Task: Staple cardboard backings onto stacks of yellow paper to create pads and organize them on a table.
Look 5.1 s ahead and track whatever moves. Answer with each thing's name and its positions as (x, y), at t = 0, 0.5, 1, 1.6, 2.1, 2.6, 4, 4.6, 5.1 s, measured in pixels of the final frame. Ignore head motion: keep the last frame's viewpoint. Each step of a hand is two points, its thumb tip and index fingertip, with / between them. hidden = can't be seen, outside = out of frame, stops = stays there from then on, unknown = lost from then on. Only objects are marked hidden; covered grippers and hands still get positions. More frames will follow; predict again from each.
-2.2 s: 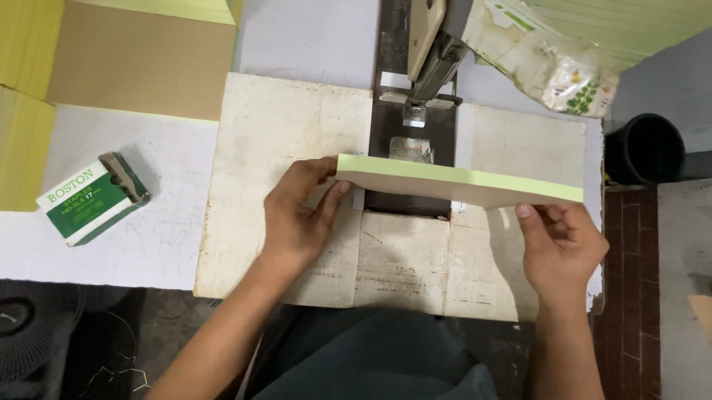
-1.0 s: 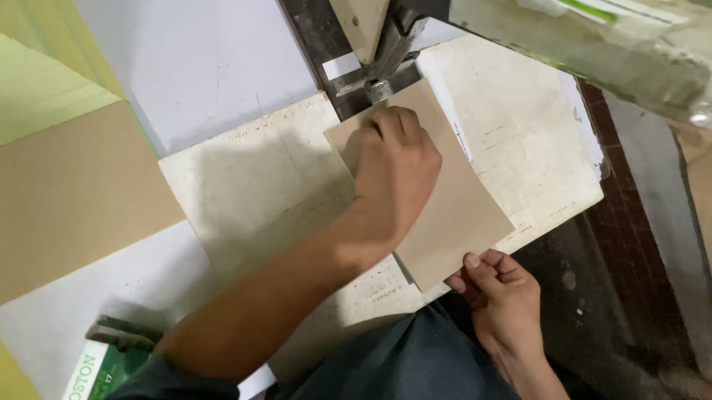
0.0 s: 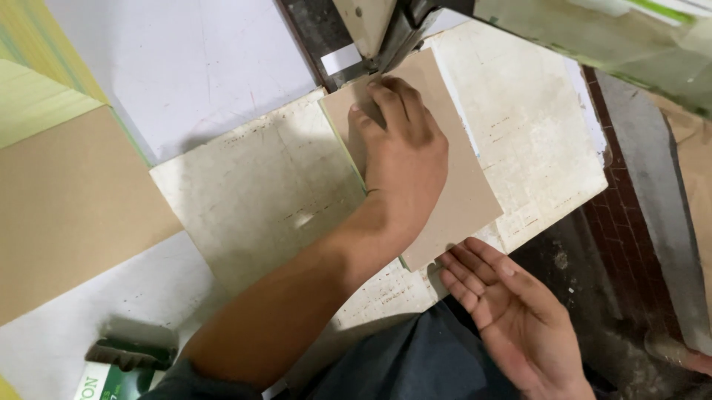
yellow paper pad with cardboard backing: (423, 161) (425, 160) (421, 158) (418, 160) (430, 140) (426, 150) (463, 139) (475, 143) (480, 148)
stapler lever with wrapped handle: (601, 44) (601, 44) (601, 44) (601, 44) (565, 77) (486, 129) outside outside outside
left hand: (416, 136)/(394, 95) (431, 129)/(404, 88) (431, 132)/(404, 93) (431, 129)/(415, 83) (436, 132)/(421, 73) (427, 126)/(414, 81) (415, 150)/(410, 122) (429, 162)/(425, 143) (436, 159)/(424, 116)
right hand: (509, 259)/(467, 244) (519, 215)/(520, 199) (538, 182)/(528, 159) (623, 45)/(606, 41) (523, 74)/(558, 80) (459, 114)/(467, 107) (497, 99)/(494, 64) (514, 96)/(517, 67) outside

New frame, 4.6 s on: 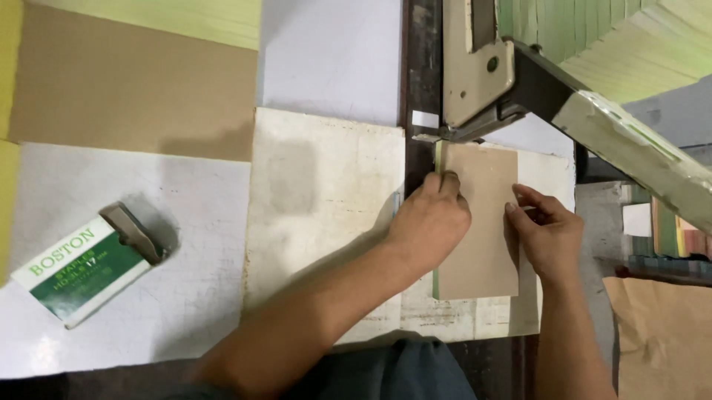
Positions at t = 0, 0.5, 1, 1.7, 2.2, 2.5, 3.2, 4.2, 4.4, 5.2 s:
yellow paper pad with cardboard backing: (476, 222) (486, 217) (482, 212) (480, 227) (444, 213) (443, 213) (444, 209) (430, 246) (502, 263) outside
stapler lever with wrapped handle: (640, 156) (660, 179) (497, 200) (616, 154) (616, 154) (616, 154) (687, 162) (609, 56) stops
left hand: (445, 217)/(445, 204) (453, 213)/(455, 183) (456, 215)/(452, 188) (475, 241)/(473, 221) (453, 221)/(446, 191) (455, 220)/(449, 190) (457, 210)/(445, 184) (431, 183)/(424, 148) (502, 224)/(502, 198) unknown
right hand: (509, 205)/(517, 189) (624, 178)/(622, 173) (478, 176)/(486, 178) (514, 211)/(516, 182) (485, 200)/(483, 178) (486, 199)/(483, 176) (635, 144)/(624, 154) (663, 156)/(554, 157) (521, 252)/(528, 217) outside

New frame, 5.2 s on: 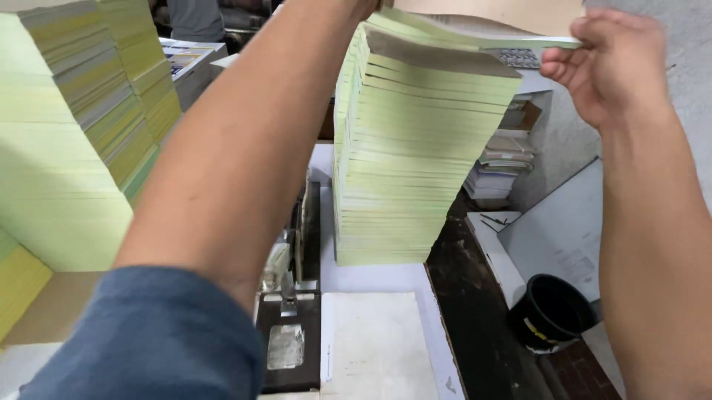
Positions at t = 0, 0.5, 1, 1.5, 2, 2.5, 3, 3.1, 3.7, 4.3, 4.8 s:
yellow paper pad with cardboard backing: (473, 24) (435, 58) hidden hidden hidden hidden hidden hidden hidden hidden hidden
yellow paper pad with cardboard backing: (50, 309) (50, 309) (50, 309) (50, 309) outside outside outside outside outside outside outside
left hand: (378, 8)/(365, 11) (358, 39)/(354, 48) (218, 145)/(217, 136) (88, 341)/(88, 325) (97, 322)/(110, 302) (55, 309)/(56, 285) (59, 313)/(50, 283) (59, 311)/(52, 282) (37, 310)/(30, 286) (50, 327)/(50, 297) outside
right hand: (583, 24)/(565, 22) (506, 95)/(511, 87) (487, 206)/(472, 194) (316, 376)/(312, 356) (160, 332)/(163, 320) (152, 239)/(167, 261) (125, 237)/(129, 266) (134, 238)/(136, 264) (97, 249)/(119, 263) (75, 249)/(97, 265) (72, 285)/(88, 269)

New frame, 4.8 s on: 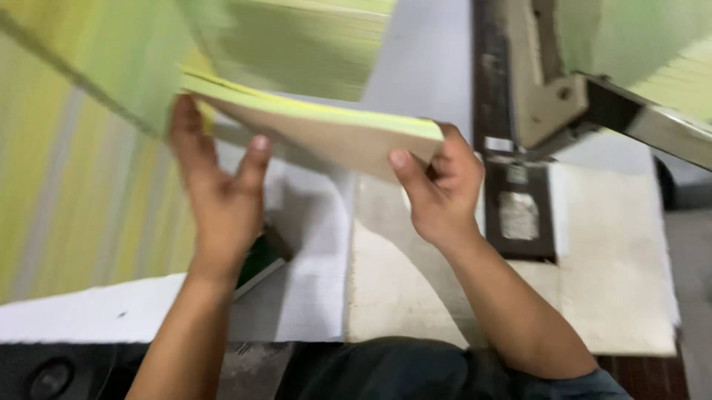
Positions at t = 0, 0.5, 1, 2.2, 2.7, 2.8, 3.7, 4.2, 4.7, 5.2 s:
yellow paper pad with cardboard backing: (317, 128) (534, 230) (510, 234) (510, 248) (514, 246) (524, 248) (534, 249) (464, 253) (532, 244) (520, 258)
left hand: (264, 138)/(194, 97) (514, 219)/(505, 207) (524, 240)/(528, 207) (532, 252)/(533, 235) (627, 271)/(643, 250) (633, 265)/(651, 252) (563, 255)/(550, 239) (533, 260)/(537, 234) (535, 244)/(532, 232) (513, 253)/(510, 238)
right hand: (398, 152)/(404, 130) (649, 252)/(655, 235) (635, 259)/(661, 229) (624, 269)/(652, 256) (643, 270)/(669, 259) (684, 271)/outside (624, 264)/(632, 249) (673, 271)/(666, 245) (673, 272)/(682, 258) (645, 274)/(655, 260)

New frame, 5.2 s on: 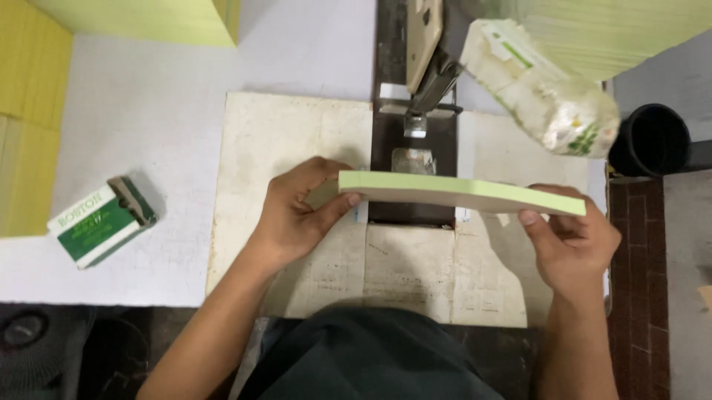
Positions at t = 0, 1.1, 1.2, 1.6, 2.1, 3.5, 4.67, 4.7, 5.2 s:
yellow paper pad with cardboard backing: (461, 193) (469, 208) (470, 205) (471, 198) (470, 207) (428, 218) (438, 188) stops
left hand: (355, 194)/(353, 175) (355, 204)/(349, 174) (356, 203)/(346, 170) (356, 204)/(341, 167) (353, 203)/(338, 170) (413, 144)/(420, 135) (441, 158)/(434, 125) stops
right hand: (525, 210)/(537, 194) (528, 216)/(562, 187) (533, 215)/(570, 186) (539, 212)/(567, 182) (537, 214)/(557, 188) (452, 296)/(448, 297) (446, 268)/(444, 267) stops

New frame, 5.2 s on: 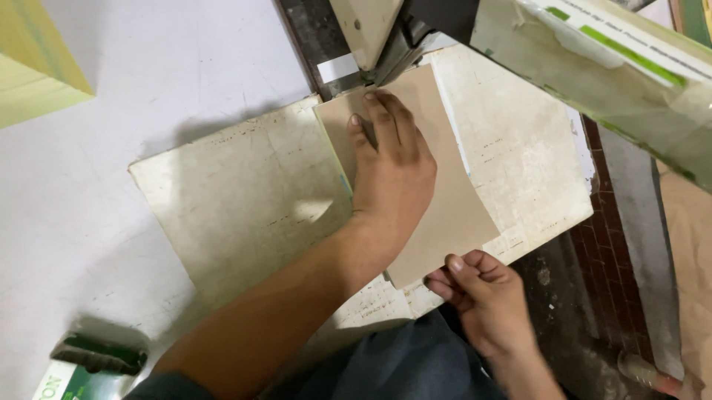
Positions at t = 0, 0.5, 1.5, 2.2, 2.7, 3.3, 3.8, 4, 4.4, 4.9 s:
yellow paper pad with cardboard backing: (414, 178) (405, 174) (417, 171) (448, 171) (452, 169) (432, 173) (434, 161) (426, 153) (411, 170) (423, 193)
stapler lever with wrapped handle: (601, 76) (640, 68) (673, 85) (642, 96) (642, 96) (642, 96) (525, 150) (524, 132) (466, 145) (558, 20)
left hand: (412, 150)/(391, 113) (416, 151)/(399, 115) (411, 158)/(397, 128) (385, 157)/(381, 154) (394, 151)/(392, 155) (431, 288)/(430, 228) (438, 255)/(441, 222) (438, 251)/(435, 218) (419, 271)/(421, 223) (436, 286)/(434, 259)
right hand: (463, 257)/(455, 258) (688, 63)/(683, 41) (549, 116)/(558, 138) (496, 133)/(488, 112) (498, 130)/(501, 111) (689, 8)/(649, 7) (474, 184)/(479, 159) (471, 167)/(487, 151) (424, 165)/(447, 162) (462, 148)/(461, 114)

